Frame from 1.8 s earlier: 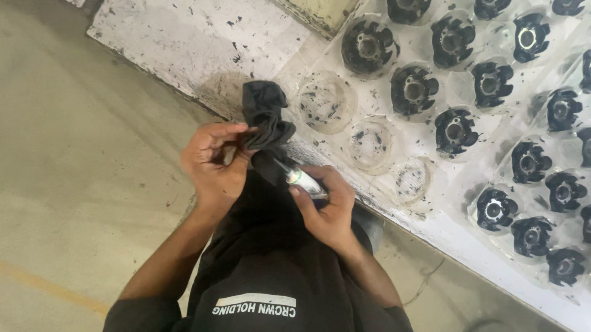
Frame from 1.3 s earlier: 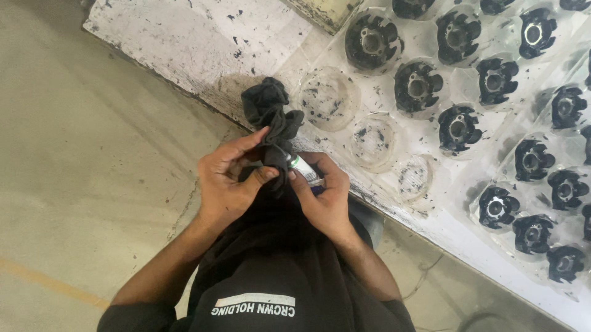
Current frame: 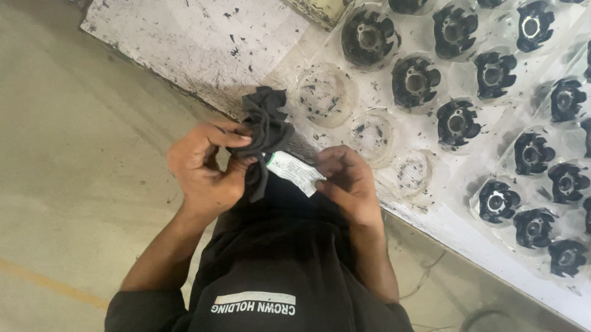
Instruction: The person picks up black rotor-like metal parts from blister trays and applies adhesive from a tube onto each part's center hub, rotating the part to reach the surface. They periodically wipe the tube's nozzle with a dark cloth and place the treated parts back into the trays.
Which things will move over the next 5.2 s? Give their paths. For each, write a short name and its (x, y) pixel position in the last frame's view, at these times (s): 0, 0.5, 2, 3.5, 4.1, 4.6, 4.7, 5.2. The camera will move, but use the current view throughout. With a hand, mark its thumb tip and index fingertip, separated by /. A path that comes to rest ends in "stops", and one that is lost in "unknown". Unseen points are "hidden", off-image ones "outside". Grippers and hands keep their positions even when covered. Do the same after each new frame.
dark cloth: (265, 134) (275, 143) (281, 158) (287, 159) (291, 162) (289, 157) (283, 153) (283, 153)
adhesive tube: (293, 172) (296, 176) (292, 196) (300, 199) (301, 196) (302, 195) (300, 193) (294, 194)
left hand: (249, 149)/(242, 141) (258, 164)/(264, 160) (266, 170)/(267, 159) (278, 170)/(277, 157) (284, 171)/(284, 159) (281, 165)/(277, 150) (276, 158)/(271, 143) (273, 157)/(272, 143)
right hand: (318, 187)/(320, 157) (313, 175)/(309, 166) (293, 210)/(289, 212) (310, 206)/(306, 204) (295, 213)/(299, 209) (297, 216)/(302, 204) (301, 219)/(307, 204) (295, 214)/(290, 211)

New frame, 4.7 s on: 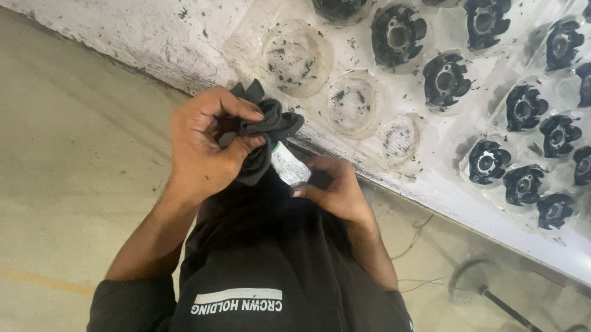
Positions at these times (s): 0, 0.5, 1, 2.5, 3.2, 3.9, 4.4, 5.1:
dark cloth: (266, 127) (265, 127) (270, 126) (289, 125) (286, 120) (294, 116) (295, 118) (296, 110)
adhesive tube: (289, 166) (283, 168) (285, 166) (296, 165) (303, 166) (304, 163) (304, 161) (308, 155)
left hand: (259, 133)/(252, 117) (256, 133)/(252, 118) (260, 130)/(256, 115) (280, 126)/(278, 114) (283, 108)/(280, 96) (291, 111)/(286, 100) stops
right hand: (293, 192)/(297, 176) (286, 188)/(280, 185) (284, 181)/(280, 178) (300, 187)/(289, 182) (307, 193)/(312, 172) (317, 191)/(308, 180) (316, 183)/(303, 180) (315, 169)/(320, 172)

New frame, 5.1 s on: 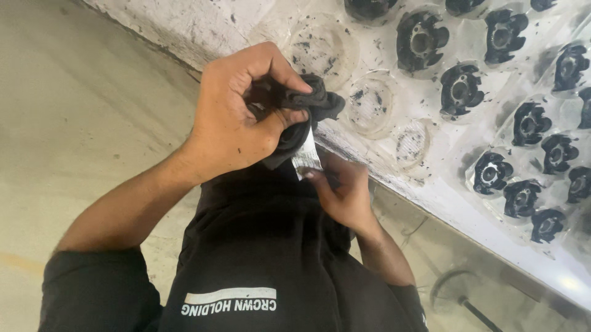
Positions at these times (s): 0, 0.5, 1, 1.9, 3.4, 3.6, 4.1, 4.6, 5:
dark cloth: (303, 109) (302, 114) (307, 118) (321, 117) (309, 114) (296, 129) (312, 118) (331, 134) (318, 127)
adhesive tube: (307, 155) (308, 163) (309, 166) (310, 165) (305, 165) (296, 175) (312, 168) (324, 178) (317, 169)
left hand: (298, 107)/(295, 94) (303, 107)/(300, 92) (315, 98)/(314, 85) (315, 111)/(316, 103) (309, 104)/(306, 90) (304, 111)/(302, 95) (314, 107)/(310, 93) (321, 129)/(325, 126) (309, 123)/(308, 114)
right hand: (312, 170)/(318, 173) (311, 178)/(309, 181) (305, 200)/(309, 197) (307, 176)/(313, 181) (302, 186)/(315, 176) (296, 211)/(295, 203) (312, 188)/(311, 193) (317, 182)/(330, 195) (324, 183)/(335, 187)

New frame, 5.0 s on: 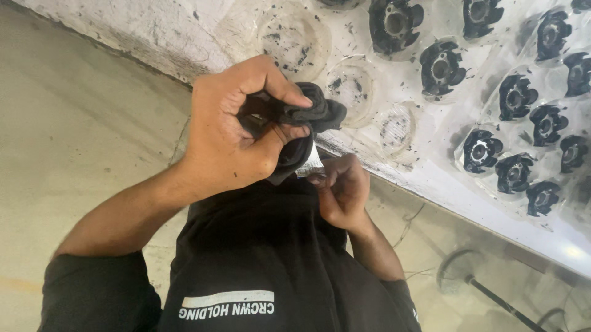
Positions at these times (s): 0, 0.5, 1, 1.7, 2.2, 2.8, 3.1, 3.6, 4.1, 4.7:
dark cloth: (307, 120) (288, 125) (289, 149) (286, 138) (278, 137) (264, 133) (242, 118) (207, 21) stops
adhesive tube: (312, 162) (301, 167) (304, 196) (306, 165) (300, 158) (294, 147) (304, 146) (327, 148) (338, 148) (359, 157)
black rotor-like metal part: (338, 2) (338, 2) (338, 2) (338, 2) (338, 2) (338, 2) (338, 2) (338, 2) (338, 2) outside
left hand: (297, 116)/(294, 108) (292, 108)/(286, 92) (300, 129)/(299, 116) (279, 149)/(265, 139) (265, 142)/(259, 133) (248, 134)/(246, 124) (212, 108)/(200, 95) (193, 41)/outside (253, 96)/(222, 45) (324, 10)/outside
right hand: (321, 176)/(332, 178) (302, 196)/(303, 190) (291, 247)/(289, 217) (312, 178)/(316, 154) (300, 167)/(317, 158) (296, 157)/(300, 136) (314, 155)/(306, 137) (343, 155)/(329, 136) (360, 153)/(340, 137) (361, 172)/(370, 148)

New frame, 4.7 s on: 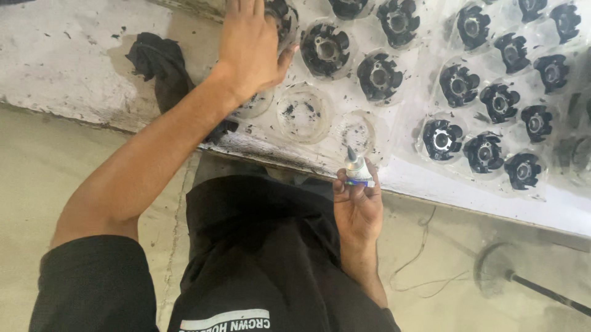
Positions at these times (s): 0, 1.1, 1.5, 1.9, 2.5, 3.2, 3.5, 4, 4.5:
adhesive tube: (356, 171) (351, 218) (352, 222) (348, 223) (353, 226) (364, 215) (354, 213) (350, 212) (341, 199)
black rotor-like metal part: (280, 20) (276, 155) (286, 163) (288, 170) (290, 166) (280, 158) (280, 162) (280, 162) (269, 152)
left hand: (292, 49)/(260, 29) (257, 171)/(288, 139) (282, 183)/(301, 155) (295, 181)/(310, 159) (294, 175)/(310, 154) (253, 164)/(274, 136) (245, 156)/(278, 134) (242, 152)/(278, 132) (233, 135)/(268, 122)
right hand: (362, 185)/(365, 160) (344, 224)/(376, 223) (352, 225)/(374, 223) (348, 223)/(370, 231) (355, 226)/(374, 234) (363, 222)/(391, 222) (354, 219)/(380, 219) (348, 216)/(373, 219) (343, 205)/(363, 204)

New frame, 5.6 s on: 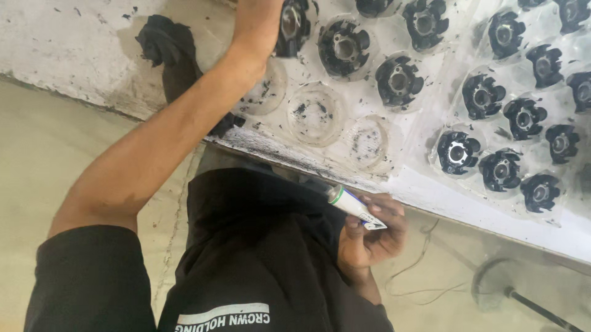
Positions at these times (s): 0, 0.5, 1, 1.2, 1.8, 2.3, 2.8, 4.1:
adhesive tube: (352, 205) (343, 204) (365, 190) (373, 195) (364, 216) (358, 217) (362, 219) (367, 215)
black rotor-like metal part: (291, 22) (283, 36) (286, 27) (289, 20) stops
black rotor-like metal part: hidden hidden hidden (299, 115) (306, 156) (314, 166) (318, 160) (309, 158)
left hand: outside/(291, 10) (296, 1)/(290, 3) unknown
right hand: (355, 214)/(374, 211) (342, 213)/(361, 207) (366, 206)/(382, 192) (375, 210)/(392, 195) (363, 227)/(391, 223) (359, 218)/(380, 229) (358, 221)/(382, 232) (366, 216)/(392, 227)

